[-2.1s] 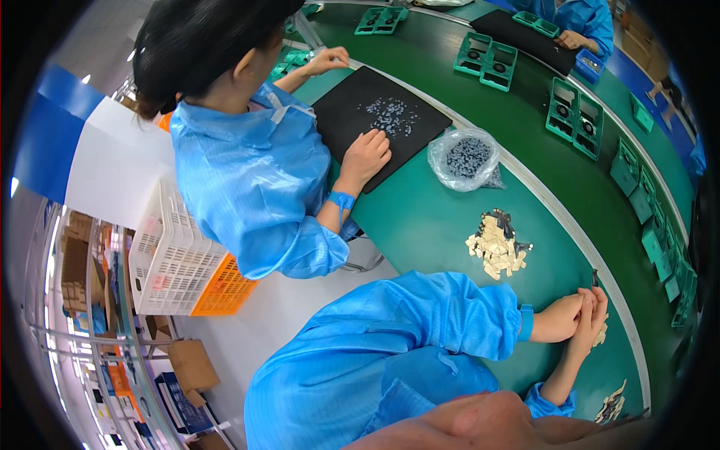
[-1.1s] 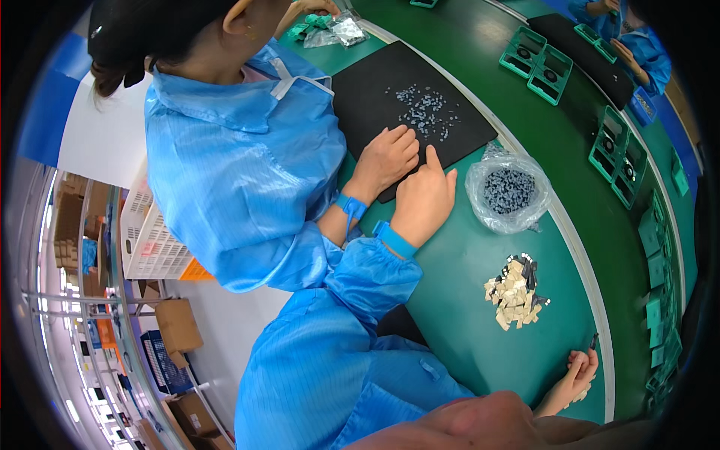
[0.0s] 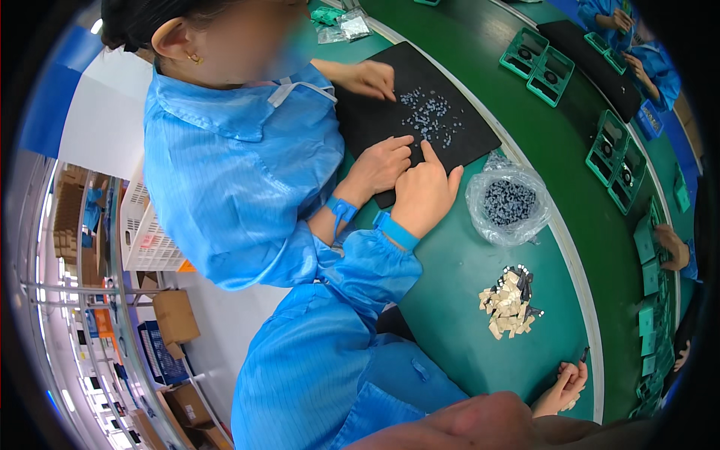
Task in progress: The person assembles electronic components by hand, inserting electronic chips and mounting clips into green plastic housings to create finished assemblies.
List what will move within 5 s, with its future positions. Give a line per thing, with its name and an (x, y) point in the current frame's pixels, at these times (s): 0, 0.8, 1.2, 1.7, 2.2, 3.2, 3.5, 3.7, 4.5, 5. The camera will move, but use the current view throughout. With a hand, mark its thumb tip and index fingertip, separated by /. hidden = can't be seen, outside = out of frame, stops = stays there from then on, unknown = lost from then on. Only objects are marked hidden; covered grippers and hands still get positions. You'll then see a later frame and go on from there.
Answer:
left hand: (461, 172)/(424, 147) (450, 181)/(423, 155) (458, 159)/(419, 136) (462, 159)/(422, 134) (458, 190)/(429, 167) (472, 445)/(480, 437) (474, 444)/(479, 441) stops

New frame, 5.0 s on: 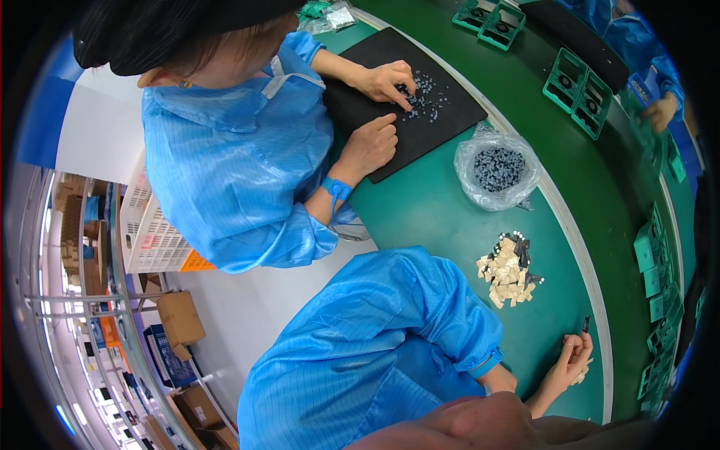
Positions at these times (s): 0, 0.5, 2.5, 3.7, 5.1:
small black adhesive strip: (586, 325) (587, 325) (587, 327) (590, 334) (446, 365)
left hand: (487, 413)/(489, 410) (488, 414)/(490, 411) (483, 416)/(489, 413) (479, 418)/(485, 411) (416, 415)/(425, 407)
right hand: (572, 341)/(581, 330) (573, 342)/(582, 332) (572, 342)/(582, 332) (567, 348)/(585, 339) (413, 411)/(445, 371)

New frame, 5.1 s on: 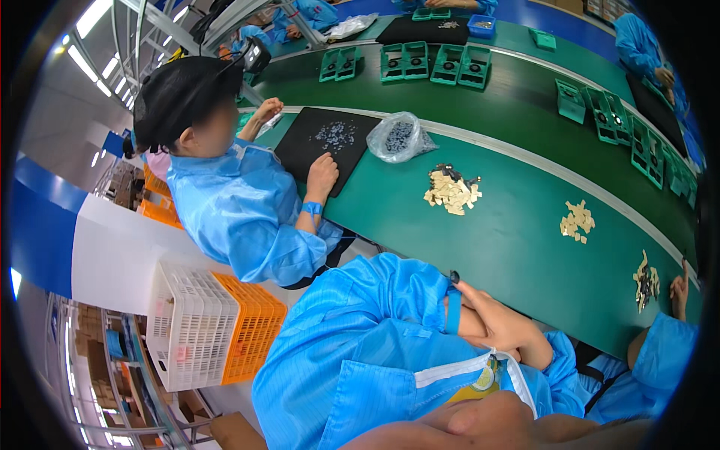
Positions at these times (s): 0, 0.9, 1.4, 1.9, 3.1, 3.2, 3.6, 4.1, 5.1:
small black adhesive strip: (454, 277) (458, 278) (490, 245) (526, 201) (522, 210) (521, 210) hidden hidden hidden
left hand: (479, 363)/(483, 352) (537, 377)/(541, 367) (525, 341)/(530, 331) (544, 340)/(548, 330) (543, 338)/(547, 329) stops
right hand: (463, 341)/(458, 281) (457, 338)/(459, 278) (484, 309)/(487, 249) (525, 237)/(527, 206) (526, 234)/(526, 216) (526, 234)/(526, 216) unknown

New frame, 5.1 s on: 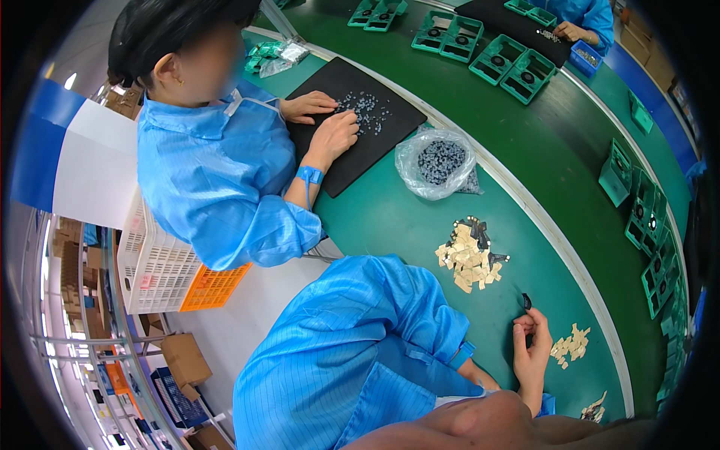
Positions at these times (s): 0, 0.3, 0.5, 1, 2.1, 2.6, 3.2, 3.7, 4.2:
left hand: (482, 408)/(490, 405) (482, 407)/(489, 404) (483, 407)/(490, 405) (484, 409)/(491, 406) (488, 414)/(493, 414) (487, 414)/(493, 415) (461, 423)/(475, 427) (464, 410)/(477, 421) (324, 378)/(311, 352)

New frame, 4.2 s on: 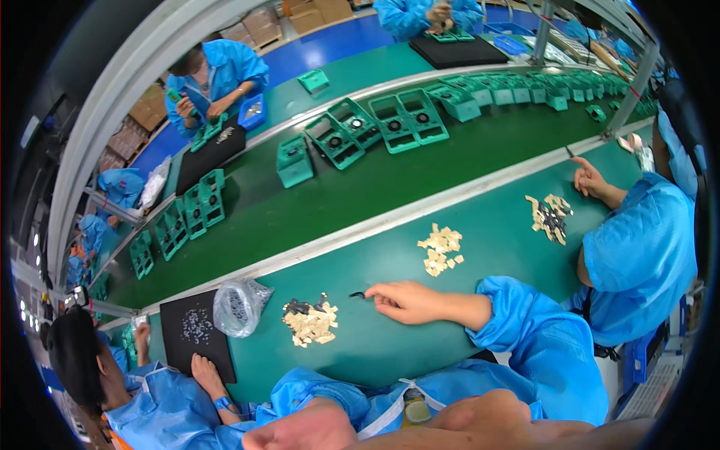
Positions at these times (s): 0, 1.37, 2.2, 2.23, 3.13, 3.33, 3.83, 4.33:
small black adhesive strip: (358, 295) (352, 297) (360, 295) (360, 295) (361, 295) (359, 294) (360, 326) (367, 320)
left hand: outside outside outside outside (432, 448)/(426, 444) (491, 368)/(503, 349) (507, 355)/(511, 350) (501, 340)/(505, 337)
right hand: (381, 308)/(368, 296) (384, 310)/(370, 297) (384, 311)/(372, 297) (385, 311)/(372, 297) (385, 311)/(372, 298) (382, 312)/(368, 297) (413, 352)/(366, 333) (420, 344)/(379, 327)

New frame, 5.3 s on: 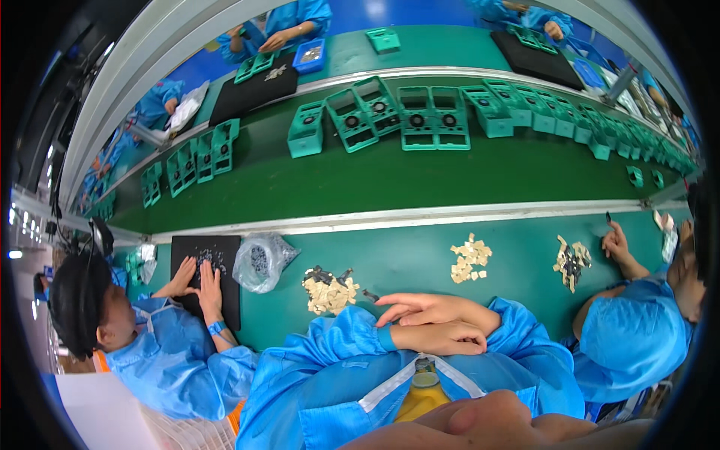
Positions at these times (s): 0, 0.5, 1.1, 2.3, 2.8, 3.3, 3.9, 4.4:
small black adhesive strip: (370, 296) (366, 326) (391, 340) (408, 267) (406, 268) stops
left hand: (479, 351)/(483, 351) (477, 358)/(483, 356) (480, 384)/(495, 377) (484, 337)/(490, 352) (487, 338)/(489, 353) (484, 339)/(487, 354) stops
right hand: (401, 322)/(376, 305) (414, 337)/(391, 324) (428, 342)/(410, 343) (419, 295)/(415, 275) unknown

